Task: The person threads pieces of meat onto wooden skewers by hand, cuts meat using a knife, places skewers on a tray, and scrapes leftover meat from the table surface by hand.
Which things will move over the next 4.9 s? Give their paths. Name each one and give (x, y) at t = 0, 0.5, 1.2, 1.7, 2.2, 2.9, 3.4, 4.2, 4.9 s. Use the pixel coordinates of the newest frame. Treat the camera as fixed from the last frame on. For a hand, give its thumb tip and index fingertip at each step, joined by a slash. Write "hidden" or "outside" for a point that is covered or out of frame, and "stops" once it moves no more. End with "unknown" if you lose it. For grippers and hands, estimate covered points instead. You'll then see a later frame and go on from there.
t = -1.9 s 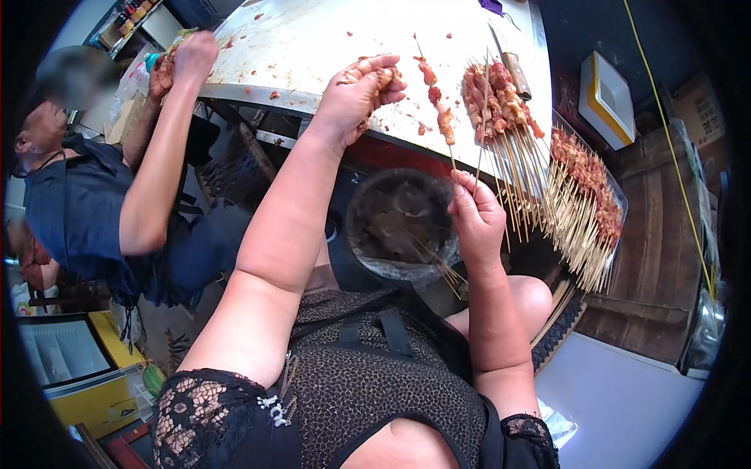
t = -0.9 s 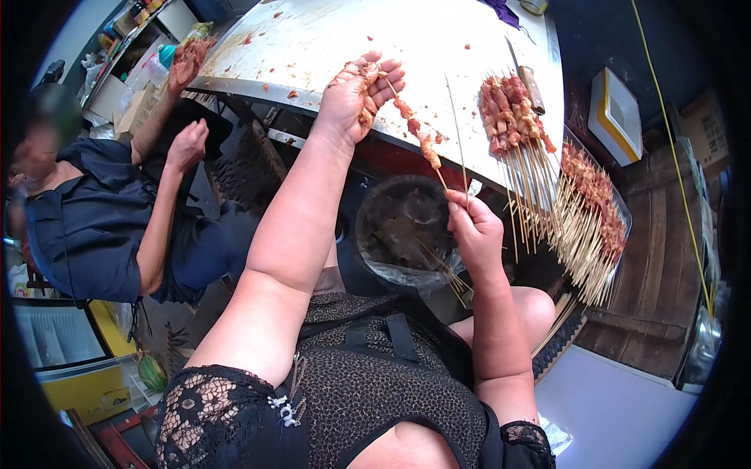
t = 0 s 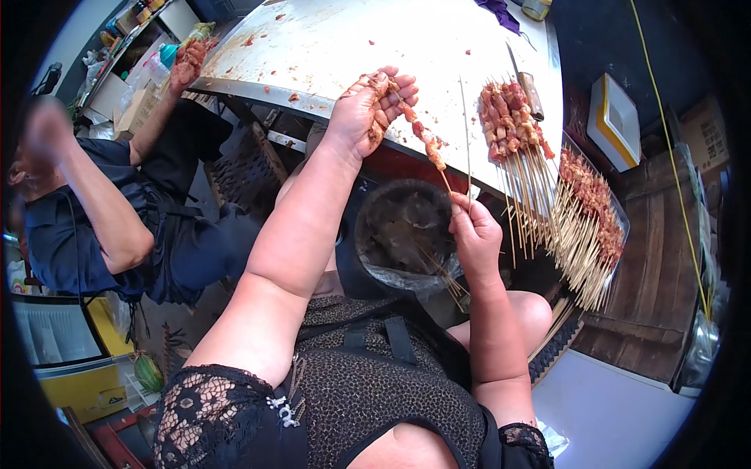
single meat skewer: (421, 131) (421, 137) (427, 125) (420, 130) (525, 130) hidden hidden hidden hidden
single bare wooden skewer: (466, 138) (452, 138) (463, 125) (458, 136) (533, 268) (561, 350) hidden hidden hidden
bundle of bare wooden skewers: (554, 325) (554, 325) (554, 325) (554, 325) (554, 325) (554, 325) (555, 338) outside outside
small piece of raw meat: (380, 83) (380, 85) (407, 88) (406, 90) hidden hidden hidden hidden hidden
left hand: (379, 78)/(394, 72) (380, 79)/(397, 78) (404, 92)/(427, 95) (407, 102)/(426, 103) (407, 90)/(399, 56) (380, 48)/(375, 34) (349, 17)/(365, 16) (457, 57)/(477, 46) (523, 112)/(544, 102)
right hand: (455, 208)/(451, 197) (460, 207)/(456, 196) (453, 197)/(449, 187) (442, 201)/(433, 192) (542, 190)/(544, 182) (540, 369)/(541, 367) (530, 356)/(539, 353) outside outside

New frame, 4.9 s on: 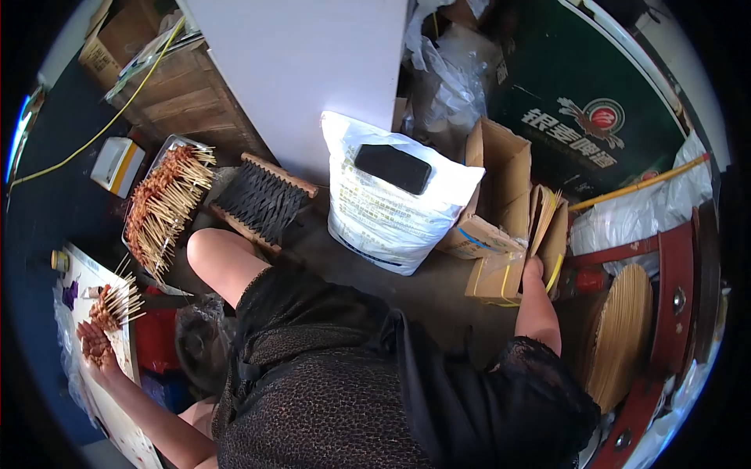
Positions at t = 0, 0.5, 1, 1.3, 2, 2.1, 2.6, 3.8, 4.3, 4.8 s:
bunch of meat skewers: (114, 306) (114, 306) (114, 306) (114, 306) (114, 310) (109, 310) (120, 177) hidden hidden hidden
handful of meat scraps: hidden hidden hidden hidden hidden hidden hidden (120, 357) (123, 414) (116, 408)
left hand: (85, 340)/(78, 327) (108, 370)/(101, 361) (105, 387)/(101, 384) (108, 369)/(97, 373) (112, 365)/(99, 370) (112, 365)/(99, 369) (113, 366)/(100, 370) (126, 358)/(124, 353) (130, 411)/(129, 409) (120, 401)/(113, 401)
right hand: (531, 250)/(527, 258) (540, 187)/(541, 192) (467, 151)/(473, 144) (146, 273)/(137, 251) (131, 317)/(118, 300) (125, 315)/(115, 302) (136, 206)/(138, 196) (151, 282)/(139, 274) (159, 287)/(151, 282) (157, 295)/(151, 291)

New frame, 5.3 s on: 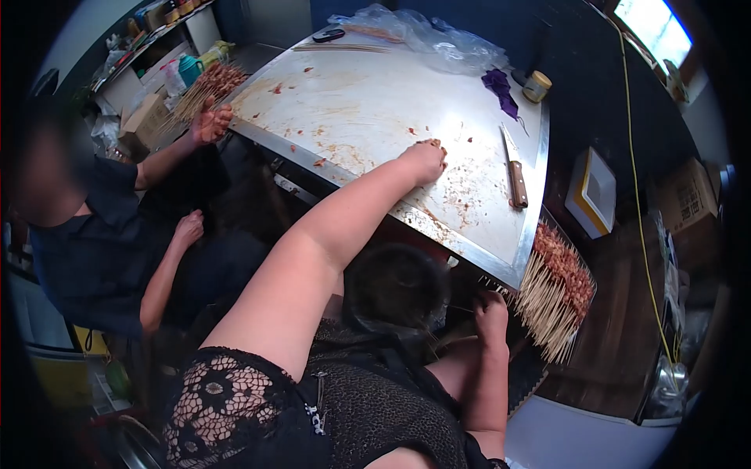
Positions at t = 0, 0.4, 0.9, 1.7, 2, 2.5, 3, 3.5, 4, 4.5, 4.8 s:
handful of meat scraps: (435, 148) (344, 141) (333, 144) (273, 84) (285, 80) hidden hidden hidden (437, 177) (325, 124) (325, 151)
left hand: (438, 163)/(438, 159) (345, 160)/(348, 157) (337, 157)/(339, 142) (280, 92)/(278, 92) (292, 86)/(291, 88) (315, 72)/(312, 74) (304, 100)/(302, 102) (368, 151)/(366, 153) (443, 189)/(447, 180) (334, 135)/(339, 127) (325, 163)/(327, 159)
right hand: (478, 301)/(481, 293) (478, 305)/(481, 298) (470, 300)/(473, 291) (480, 306)/(483, 299) (481, 302)/(485, 294) (482, 295)/(485, 285) (483, 316)/(486, 310) (488, 332)/(489, 329) (493, 331)/(497, 324) stops

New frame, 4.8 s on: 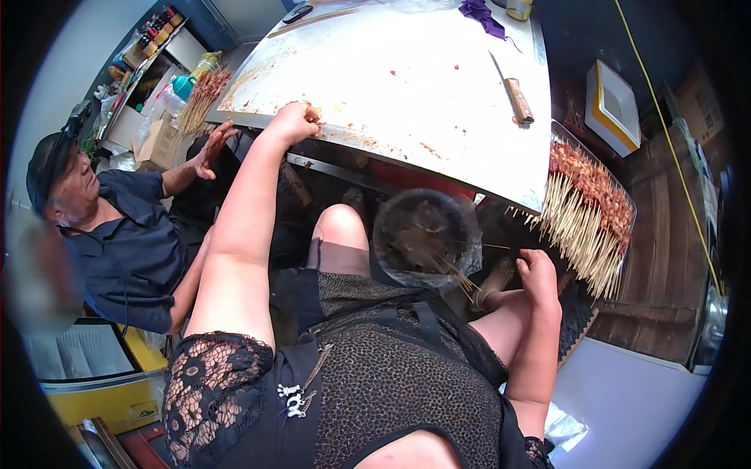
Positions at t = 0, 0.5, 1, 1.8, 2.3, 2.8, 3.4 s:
handful of meat scraps: (311, 114) (336, 105) (451, 56) (448, 98) (434, 136) (440, 143) (440, 202)
left hand: (314, 125)/(316, 121) (345, 121)/(349, 118) (453, 63)/(454, 69) (453, 109)/(455, 111) (434, 152)/(431, 148) (440, 165)/(444, 161) (444, 215)/(452, 211)

